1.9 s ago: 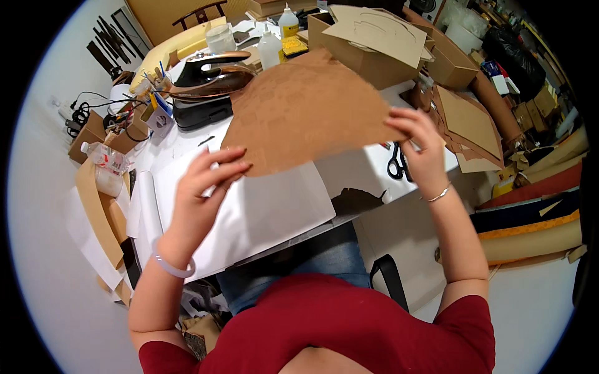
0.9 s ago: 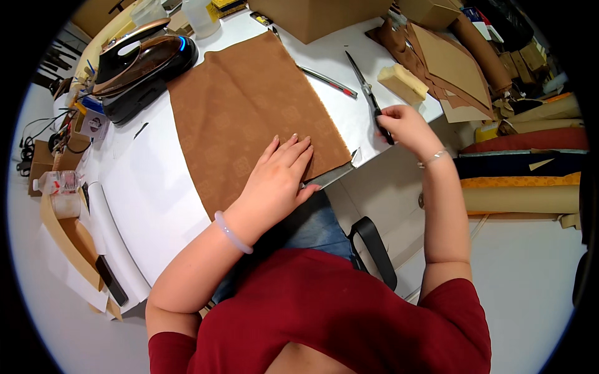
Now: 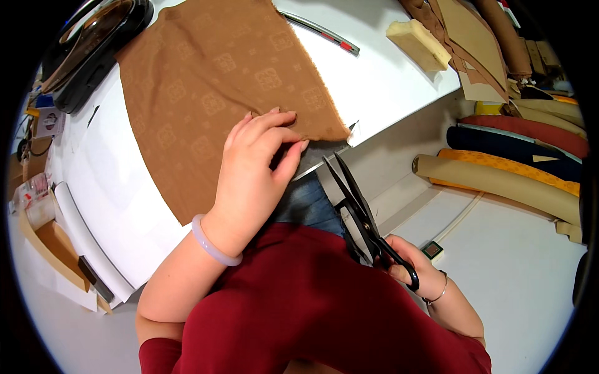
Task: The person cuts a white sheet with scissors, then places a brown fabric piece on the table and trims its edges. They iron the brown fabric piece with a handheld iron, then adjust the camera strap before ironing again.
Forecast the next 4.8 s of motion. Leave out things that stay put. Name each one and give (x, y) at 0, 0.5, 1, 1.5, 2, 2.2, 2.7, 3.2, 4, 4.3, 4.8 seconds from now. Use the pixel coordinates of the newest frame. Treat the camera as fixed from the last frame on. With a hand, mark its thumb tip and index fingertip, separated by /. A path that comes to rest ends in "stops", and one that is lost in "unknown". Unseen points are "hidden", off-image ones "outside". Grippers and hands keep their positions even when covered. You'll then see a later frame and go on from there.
brown patterned fabric piece: (220, 89) (226, 83) (231, 77) (237, 87) (237, 87) (237, 90) (239, 92) (235, 85) (233, 85) stops
large black scissors: (360, 213) (386, 196) (375, 186) (371, 187) (367, 178) (365, 178) (366, 181) (361, 173) (353, 152) (347, 142) (336, 125)
left hand: (296, 146)/(293, 138) (315, 142)/(314, 136) (279, 132)/(278, 102) (218, 145)/(192, 109) (217, 150)/(189, 115) (218, 150)/(189, 115) (217, 155)/(189, 119) (260, 137)/(236, 88) unknown
right hand: (382, 271)/(379, 257) (401, 239)/(394, 238) (384, 233)/(386, 230) (374, 236)/(380, 230) (370, 225)/(377, 220) (370, 224)/(377, 220) (370, 228)/(378, 224) (367, 218)/(377, 216) (361, 201)/(373, 201) (358, 193)/(371, 196) (355, 174)/(371, 181)

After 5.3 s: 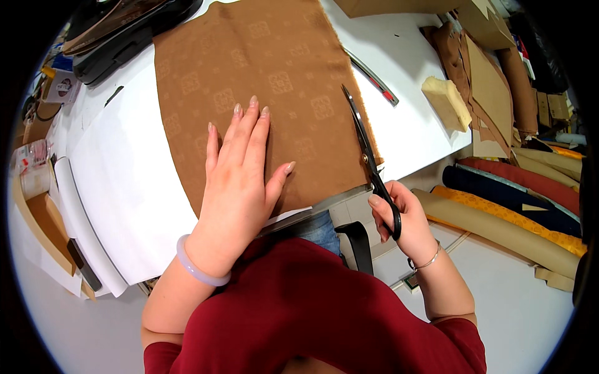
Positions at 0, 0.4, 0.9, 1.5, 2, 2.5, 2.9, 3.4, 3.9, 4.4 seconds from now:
brown patterned fabric piece: (268, 101) (264, 99) (262, 107) (260, 106) (261, 111) (262, 115) (267, 115) (257, 117) (269, 122) (262, 118)
large black scissors: (369, 159) (369, 168) (370, 179) (361, 166) stops
slim silver utility knife: (373, 77) (373, 77) (373, 77) (373, 77) (373, 77) (368, 73) (418, 68) stops
left hand: (281, 166)/(265, 113) (316, 145)/(315, 98) (322, 164)/(319, 120) (304, 129)/(294, 86) unknown
right hand: (368, 195)/(379, 205) (367, 204)/(377, 211) (371, 215)/(377, 222) (358, 202)/(370, 210) (356, 205)/(371, 210) (356, 204)/(370, 214) (357, 204)/(367, 213) (364, 207)/(371, 214) (363, 204)/(370, 212) (364, 203)/(373, 207)

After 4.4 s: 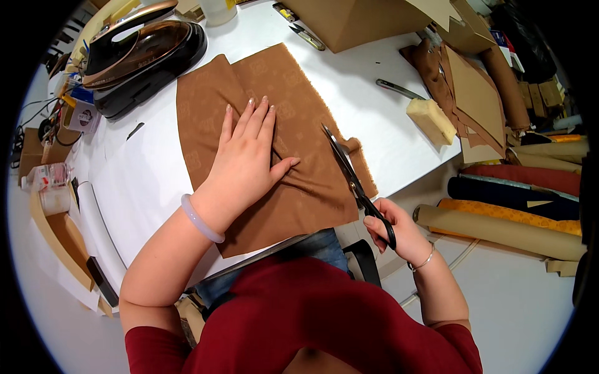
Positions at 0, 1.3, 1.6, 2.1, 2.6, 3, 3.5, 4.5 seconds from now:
large black scissors: (357, 188) (349, 172) (344, 167) (337, 156) (330, 145) (325, 141) (322, 136) (309, 119)
right hand: (361, 218)/(371, 222) (356, 205)/(370, 212) (354, 200)/(367, 209) (351, 188)/(363, 199) (348, 176)/(359, 188) (344, 171)/(356, 183) (339, 165)/(353, 179) (327, 144)/(347, 161)

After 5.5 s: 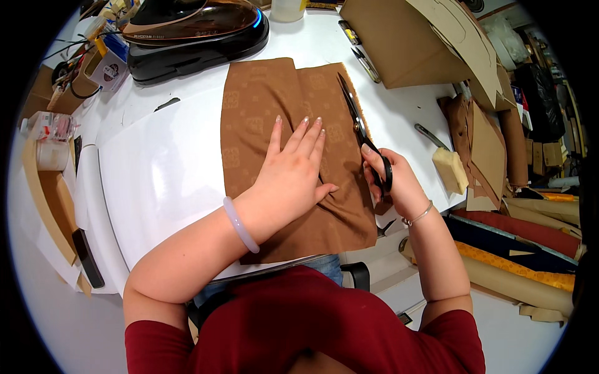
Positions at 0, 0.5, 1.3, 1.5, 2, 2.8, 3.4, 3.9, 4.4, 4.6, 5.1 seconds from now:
brown patterned fabric piece: (298, 161) (297, 160) (297, 158) (297, 158) (297, 158) (297, 158) (299, 156) (282, 155) (172, 118) (157, 57) (217, 164)
large black scissors: (359, 125) (356, 115) (436, 141) (458, 176) (422, 135) (407, 157) stops
narrow brown fabric strip: hidden hidden (380, 159) (395, 216) (172, 302) hidden hidden hidden hidden hidden hidden
right hand: (362, 146)/(367, 167) (358, 132)/(365, 153) (452, 176)/(422, 190) (453, 202)/(438, 209) (415, 156)/(429, 159) (328, 252)/(332, 229) (351, 236)/(354, 227) (323, 205)/(317, 186) (309, 39)/(296, 26) outside (315, 201)/(299, 194)

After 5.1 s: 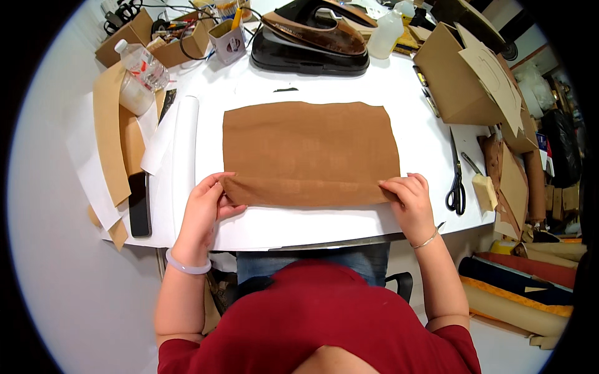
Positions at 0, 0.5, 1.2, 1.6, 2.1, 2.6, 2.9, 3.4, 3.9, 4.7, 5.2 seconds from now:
brown patterned fabric piece: (309, 154) (311, 173) (310, 157) (311, 72) (311, 122) (314, 151) (314, 161) (315, 173) stops
left hand: (219, 180)/(232, 174) (230, 210)/(228, 196) (220, 183)/(236, 173) (176, 72)/(193, 67) (231, 164)/(231, 159) (228, 200)/(227, 194) (227, 215)/(226, 208) (231, 230)/(228, 224) (234, 233)/(231, 228) (309, 246)/(317, 232) (303, 245)/(304, 229)
right hand: (392, 194)/(385, 184) (403, 212)/(394, 203) (391, 170)/(396, 170) (440, 73)/(433, 67) (409, 155)/(403, 147) (410, 193)/(404, 187) (408, 206)/(404, 201) (411, 219)/(405, 215) (411, 221)/(406, 215) (363, 237)/(357, 224) (370, 238)/(369, 224)

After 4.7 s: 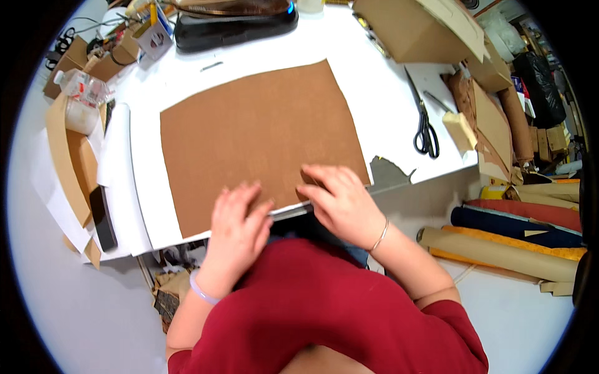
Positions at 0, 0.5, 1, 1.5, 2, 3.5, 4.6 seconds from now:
black and copper iron: (234, 7) (234, 7) (234, 7) outside outside (244, 140) (213, 137)
left hand: (263, 222)/(266, 205) (256, 223)/(251, 204) (206, 222)/(199, 204) (147, 234)/(136, 220) (146, 218)/(129, 199) (148, 207)/(139, 188) (146, 210)/(137, 191)
right hand: (321, 201)/(308, 188) (330, 201)/(324, 185) (273, 7)/outside outside outside (232, 131)/(239, 100) (191, 116)/(195, 92)

